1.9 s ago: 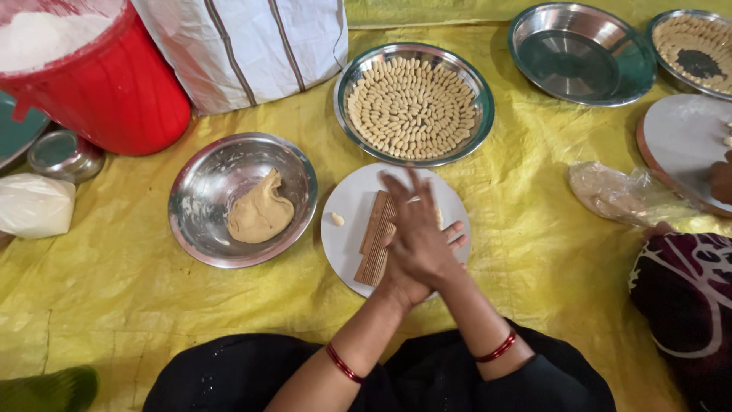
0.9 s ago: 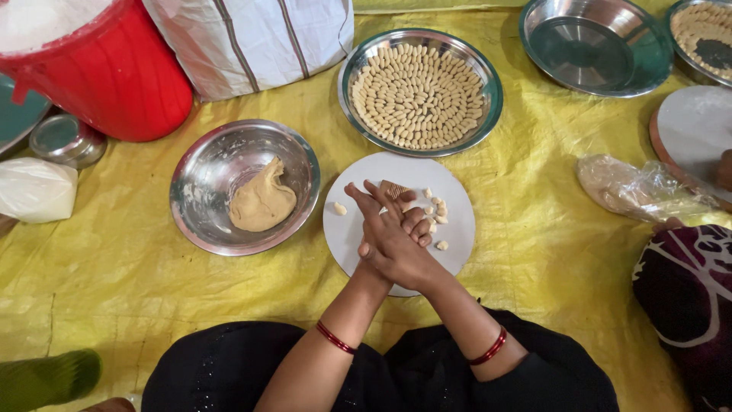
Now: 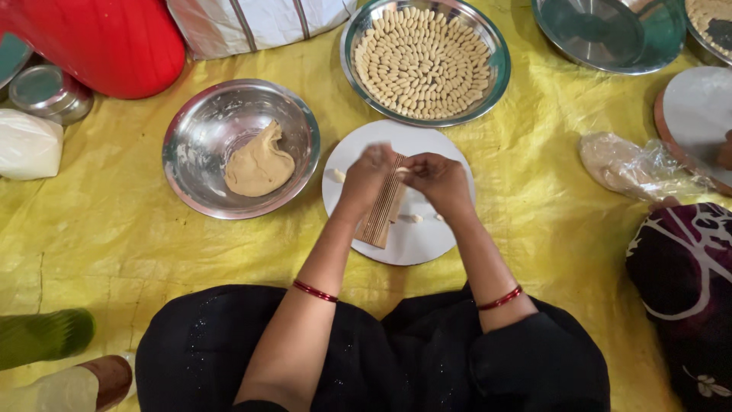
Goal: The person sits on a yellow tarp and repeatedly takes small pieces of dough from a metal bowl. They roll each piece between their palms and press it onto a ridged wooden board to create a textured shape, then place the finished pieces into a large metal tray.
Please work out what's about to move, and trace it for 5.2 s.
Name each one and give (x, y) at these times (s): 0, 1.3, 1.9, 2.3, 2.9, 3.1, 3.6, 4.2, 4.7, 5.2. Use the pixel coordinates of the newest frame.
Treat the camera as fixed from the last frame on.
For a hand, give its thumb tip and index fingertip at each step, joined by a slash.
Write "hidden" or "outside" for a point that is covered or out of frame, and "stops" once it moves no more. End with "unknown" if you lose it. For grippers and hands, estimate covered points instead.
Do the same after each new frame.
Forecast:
small dough piece: (401, 171) (409, 179) (401, 166) (417, 135) stops
left hand: (398, 162)/(394, 156) (388, 223)/(386, 185) (396, 222)/(390, 199) (410, 223)/(390, 202) (396, 200)/(384, 180) (408, 179)/(404, 173) (380, 145)/(402, 143) (426, 185)/(438, 163) (375, 182)/(391, 136) (398, 153)/(432, 127)
right hand: (400, 176)/(403, 166) (399, 183)/(405, 169) (402, 170)/(410, 162) (417, 140)/(425, 136) (442, 219)/(455, 210) (447, 196)/(453, 194) (418, 195)/(426, 187) (385, 201)/(387, 130) (355, 205)/(372, 133) (389, 187)/(401, 117)

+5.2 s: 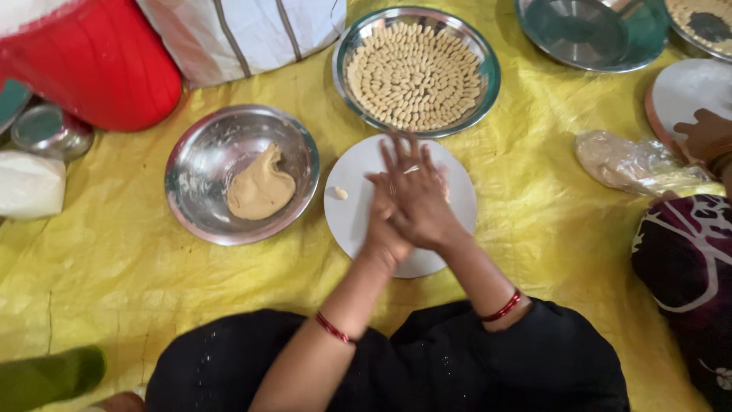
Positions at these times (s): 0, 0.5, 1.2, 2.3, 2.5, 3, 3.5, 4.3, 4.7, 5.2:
small dough piece: hidden hidden hidden hidden hidden (400, 196) (392, 187) (468, 128) hidden hidden
left hand: (379, 173)/(411, 145) (383, 190)/(429, 175) (359, 162)/(407, 196) (384, 219)/(361, 192) (380, 219)/(359, 193) (385, 226)/(359, 193) (387, 237)/(357, 193) (384, 225)/(358, 192) (388, 238)/(358, 193) (392, 248)/(361, 193)
right hand: (372, 208)/(378, 140) (354, 223)/(374, 146) (350, 230)/(351, 188) (390, 207)/(393, 200) (386, 209)/(387, 202) (384, 202)/(395, 181) (391, 177)/(402, 159) (465, 133)/(471, 123) (460, 123)/(466, 118) (453, 129)/(475, 114)

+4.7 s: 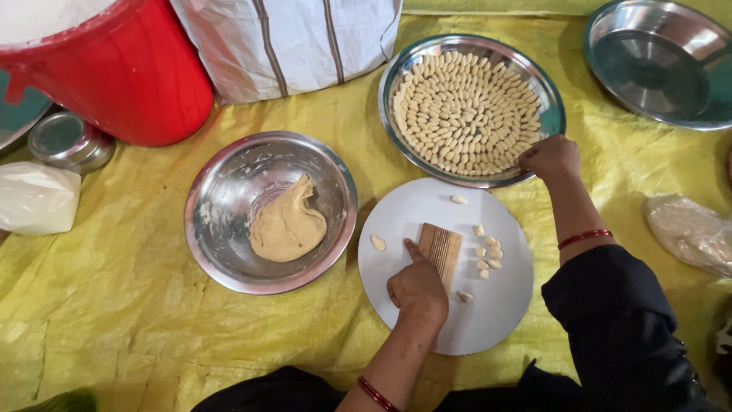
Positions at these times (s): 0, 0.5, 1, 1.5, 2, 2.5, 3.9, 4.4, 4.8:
small dough piece: (459, 199) (459, 199) (459, 199) (457, 195) (489, 180) (515, 167) hidden hidden hidden
left hand: (430, 295)/(400, 238) (434, 309)/(403, 239) (434, 298)/(403, 238) (432, 292)/(402, 237) (436, 297)/(405, 238) (437, 304)/(406, 240) (444, 265)/(426, 236) (431, 231)/(431, 218) (444, 231)/(457, 210)
right hand: (518, 164)/(525, 159) (509, 170)/(536, 155) (510, 155)/(529, 152) (455, 206)/(457, 193) (519, 165)/(527, 157) (516, 162)/(520, 157) (496, 273)/(492, 264) (455, 294)/(460, 277) (437, 282)/(442, 230)

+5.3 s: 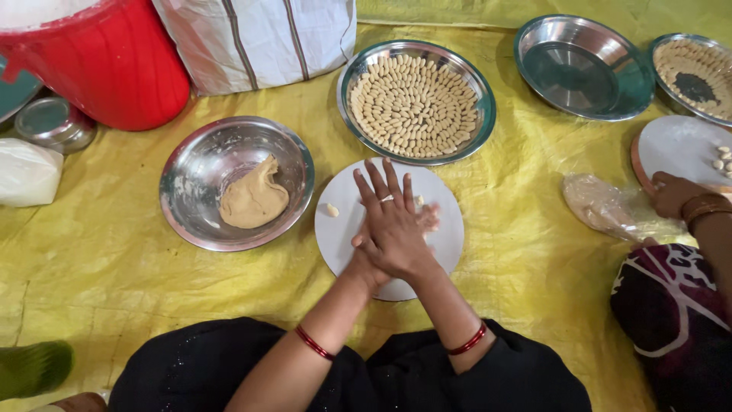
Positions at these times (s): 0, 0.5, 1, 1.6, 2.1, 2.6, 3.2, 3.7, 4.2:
small dough piece: hidden hidden (379, 241) (401, 207) (399, 208) (396, 209) (387, 205) (466, 143) hidden
left hand: (363, 194)/(396, 178) (365, 201)/(425, 195) (350, 184)/(412, 182) (377, 226)/(369, 206) (379, 226)/(365, 206) (373, 230)/(361, 205) (375, 244)/(357, 204) (370, 239)/(359, 211) (372, 242)/(360, 213)
right hand: (349, 227)/(348, 192) (394, 240)/(371, 223) (384, 212)/(374, 195) (394, 211)/(402, 204) (384, 224)/(388, 221) (379, 214)/(389, 201) (380, 209)/(389, 197) (463, 147)/(469, 140) (443, 152)/(450, 147)

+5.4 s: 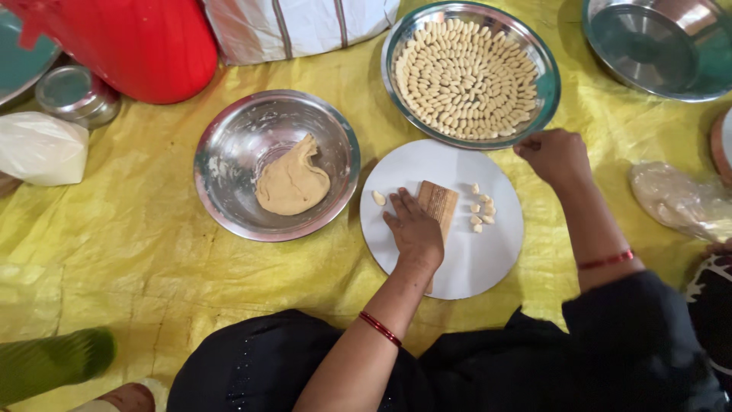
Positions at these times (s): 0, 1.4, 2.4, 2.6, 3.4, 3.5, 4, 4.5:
left hand: (423, 233)/(410, 200) (425, 234)/(411, 201) (378, 191)/(375, 190) (395, 183)/(390, 172) (439, 185)/(472, 190) (430, 180)/(464, 174) (433, 195)/(438, 162) (434, 199)/(467, 183)
right hand: (515, 150)/(524, 146) (513, 123)/(500, 127) (498, 225)/(498, 214) (485, 227)/(481, 212) (437, 202)/(447, 159) (419, 218)/(423, 165) (397, 236)/(408, 166) (393, 247)/(411, 169)

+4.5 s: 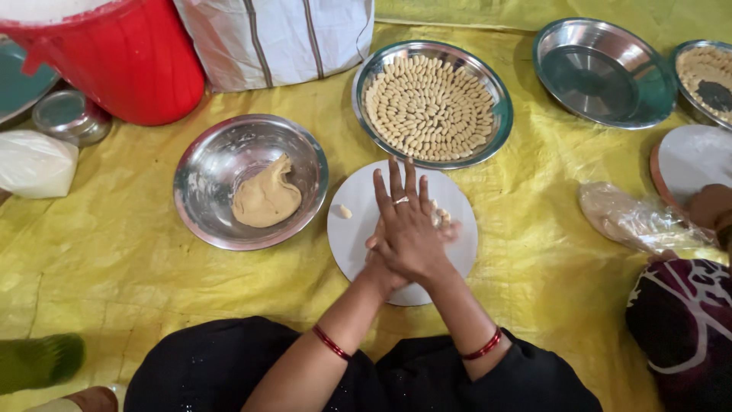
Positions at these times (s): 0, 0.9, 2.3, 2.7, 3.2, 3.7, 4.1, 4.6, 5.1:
small dough piece: hidden hidden (420, 209) (411, 212) (400, 215) (403, 210) (449, 177) (522, 155) (523, 154)
left hand: (396, 205)/(428, 193) (384, 185)/(418, 205) (395, 237)/(378, 206) (390, 237)/(373, 207) (394, 247)/(371, 209) (395, 246)/(372, 210) (392, 184)/(381, 171) (370, 122)/(358, 117) (391, 150)/(383, 149)
right hand: (352, 243)/(371, 172) (348, 252)/(360, 177) (414, 217)/(419, 202) (400, 225)/(397, 205) (401, 211)/(405, 185) (400, 216)/(406, 204) (445, 180)/(450, 175) (521, 151)/(528, 149) (519, 151)/(524, 150)

